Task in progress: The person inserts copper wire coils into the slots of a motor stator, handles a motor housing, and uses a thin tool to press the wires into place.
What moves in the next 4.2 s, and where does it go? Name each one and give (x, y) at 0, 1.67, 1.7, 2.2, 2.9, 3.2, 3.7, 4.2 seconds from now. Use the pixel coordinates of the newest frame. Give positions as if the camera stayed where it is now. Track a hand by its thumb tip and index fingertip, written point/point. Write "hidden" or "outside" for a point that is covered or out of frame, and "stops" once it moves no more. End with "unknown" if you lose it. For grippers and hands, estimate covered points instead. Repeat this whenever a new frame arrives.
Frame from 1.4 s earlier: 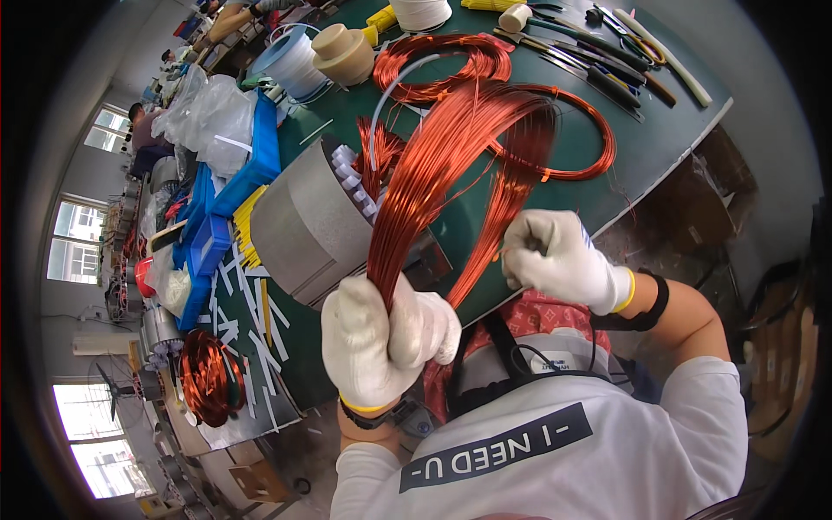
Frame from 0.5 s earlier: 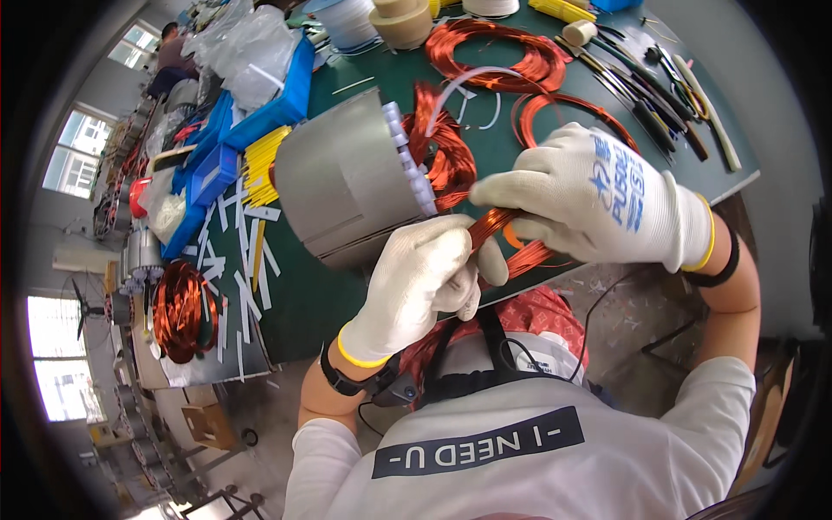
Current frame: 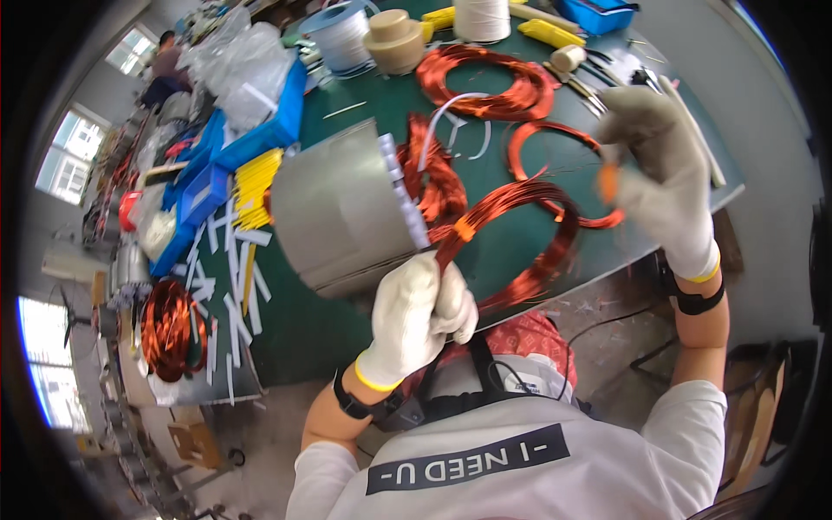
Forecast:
copper wire coil: (510, 240) (504, 266) (497, 271) (502, 264) (530, 254) (555, 245) (551, 231) (563, 203)
left hand: (406, 255)/(429, 313) (449, 266)/(470, 312) (453, 263)/(474, 310) (499, 308)/(495, 287) (491, 315)/(494, 320) (481, 310)/(476, 286) (455, 265)/(476, 184) (497, 247)/(503, 199)
right hand: (601, 176)/(603, 98) (519, 244)/(477, 211) (516, 247)/(470, 217) (508, 224)/(470, 204) (521, 349)/(511, 331) (498, 333)/(485, 315) (496, 341)/(473, 272) (479, 257)/(496, 162)

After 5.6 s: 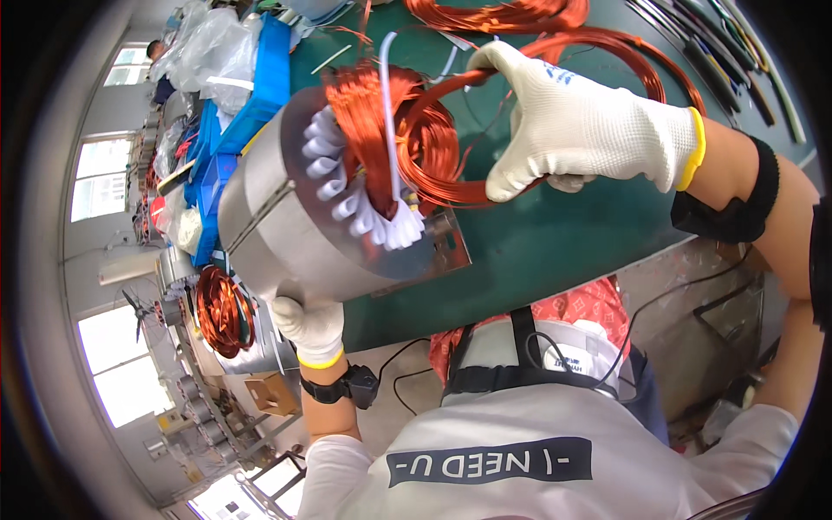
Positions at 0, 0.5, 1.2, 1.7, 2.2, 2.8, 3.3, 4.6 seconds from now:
copper wire coil: (501, 123) (495, 134) (507, 151) (513, 148) (503, 150) (514, 145) (513, 145) (535, 121)
gray metal motor stator: (312, 192) (313, 191) (320, 191) (322, 191) (322, 191) (319, 190) (318, 186) (341, 195)
left hand: (267, 305)/(269, 246) (305, 305)/(328, 306) (310, 309)/(329, 289) (314, 311)/(338, 306) (316, 312)/(337, 310) (259, 306)/(244, 253) (247, 306)/(279, 232) (325, 275)/(325, 227)
right hand: (508, 190)/(487, 89) (459, 196)/(479, 87) (421, 205)/(471, 98) (447, 194)/(489, 94) (426, 205)/(479, 101) (445, 191)/(494, 89) (435, 205)/(471, 104) (433, 229)/(457, 112)

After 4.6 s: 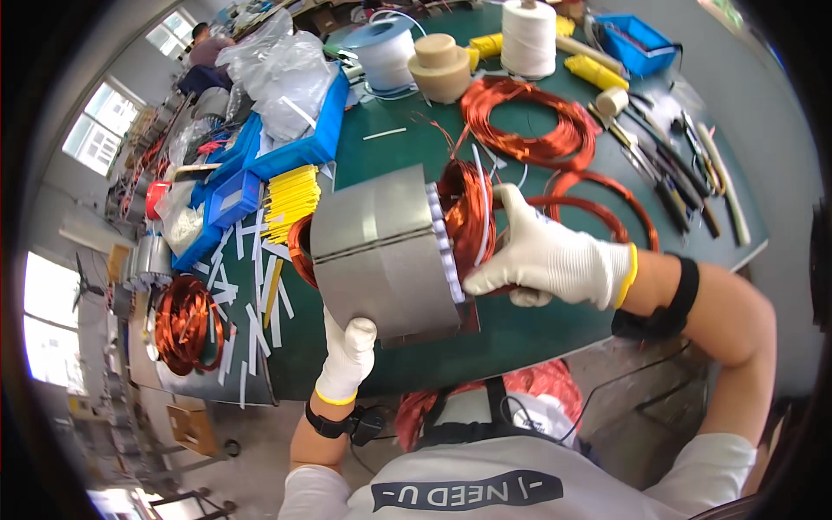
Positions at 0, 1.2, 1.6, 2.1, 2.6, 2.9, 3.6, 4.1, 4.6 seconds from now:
copper wire coil: (553, 234) (556, 227) (531, 260) (546, 271) (544, 265) (544, 290) (548, 306) (551, 316) (536, 302)
gray metal motor stator: (386, 253) (408, 251) (400, 250) (379, 238) (374, 239) (408, 237) (387, 247) stops
left hand: (362, 314)/(357, 276) (382, 325)/(372, 239) (353, 274)/(362, 229) (476, 293)/(465, 254) (460, 286)/(446, 261) (472, 284)/(446, 258) (497, 291)/(450, 258) (489, 293)/(449, 265) (484, 295)/(443, 263)
right hand: (478, 292)/(495, 217) (482, 289)/(485, 196) (479, 272)/(477, 230) (488, 248)/(492, 264) (506, 232)/(508, 215) (498, 235)/(485, 222) (481, 251)/(466, 239) (489, 263)/(463, 249) (467, 225)/(449, 213)

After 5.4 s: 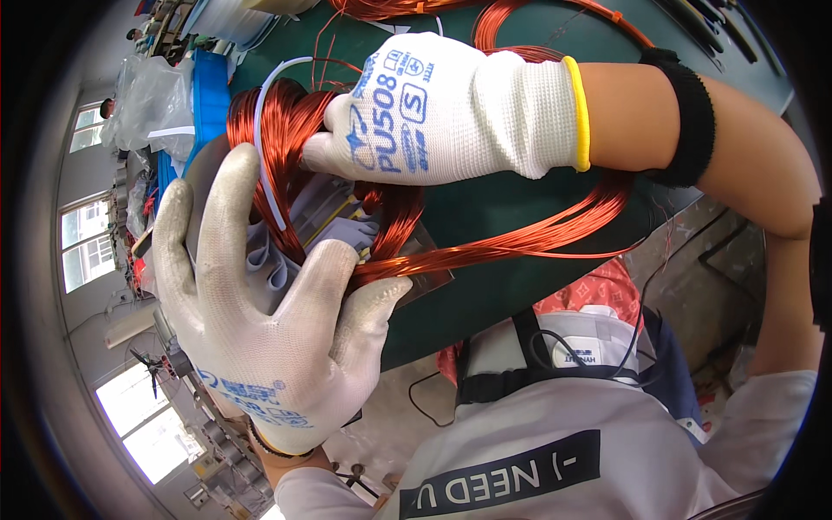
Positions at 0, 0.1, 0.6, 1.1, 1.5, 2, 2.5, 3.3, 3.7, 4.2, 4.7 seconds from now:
copper wire coil: (501, 227) (499, 227) (493, 236) (539, 174) (559, 180) (554, 181) (555, 186) (540, 155) (519, 184) stops
left hand: (376, 269)/(321, 245) (374, 270)/(322, 249) (385, 283)/(314, 252) (419, 280)/(357, 251) (433, 281)/(366, 259) (431, 283)/(362, 257) (440, 280)/(367, 250) (221, 355)/(234, 329) (336, 364)/(324, 266) (336, 361)/(332, 280) (338, 355)/(329, 276)
right hand: (360, 149)/(331, 147) (361, 152)/(337, 148) (376, 183)/(346, 164) (429, 142)/(385, 132) (447, 133)/(442, 117) (444, 131)/(428, 124) (447, 118)/(429, 122) (446, 102)/(396, 120) (458, 104)/(405, 121) (446, 117)/(402, 129) (448, 113)/(405, 126)

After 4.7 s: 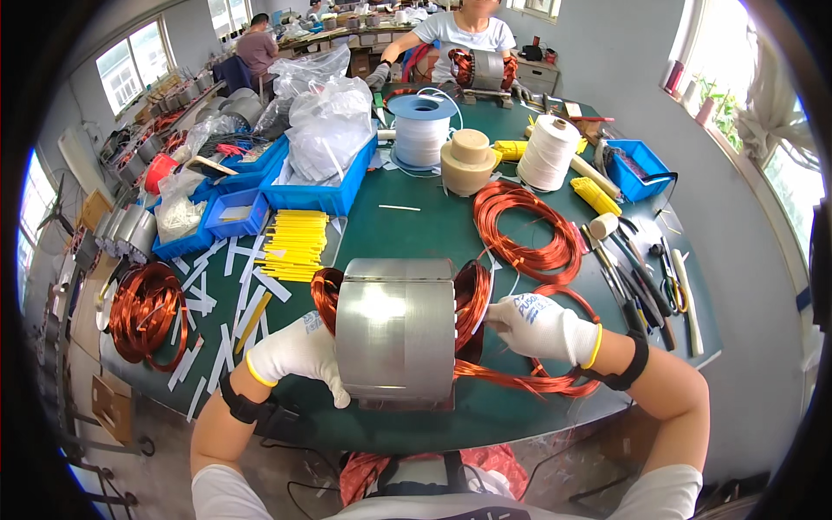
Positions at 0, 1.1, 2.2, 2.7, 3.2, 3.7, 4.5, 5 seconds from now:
gray metal motor stator: (395, 329) (413, 331) stops
left hand: (347, 412)/(380, 362) (364, 408)/(404, 341) (362, 409)/(397, 347) (363, 408)/(399, 343) (362, 411)/(401, 338) (360, 409)/(396, 348) (355, 410)/(386, 355) (354, 411)/(385, 345)
right hand: (502, 328)/(474, 318) (517, 324)/(501, 318) (511, 327)/(493, 318) (512, 328)/(494, 319) (512, 328)/(490, 318) (512, 329)/(490, 319) (513, 329)/(494, 320) (501, 328)/(481, 321)

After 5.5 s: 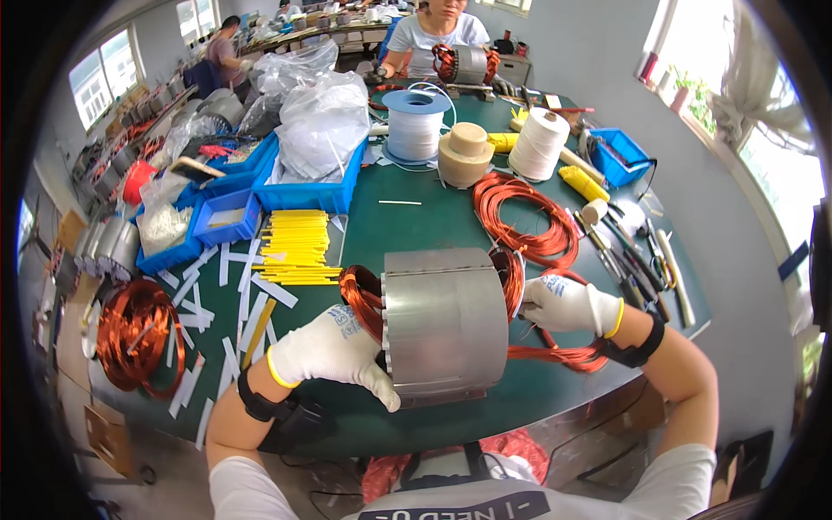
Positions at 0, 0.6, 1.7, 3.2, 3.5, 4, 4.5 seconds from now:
copper wire coil: (556, 352) (558, 355) (556, 355) (561, 349) (565, 354) (531, 329) (535, 319)
left hand: (390, 415)/(416, 354) (400, 413)/(420, 347) (392, 415)/(410, 347) (412, 404)/(399, 351) (394, 402)/(383, 362) (394, 417)/(416, 336) (391, 421)/(413, 335)
right hand: (522, 313)/(502, 306) (528, 314)/(510, 310) (525, 318)/(511, 313) (551, 293)/(543, 290) (539, 306)/(529, 305) (527, 363)/(504, 337) (506, 374)/(503, 359)

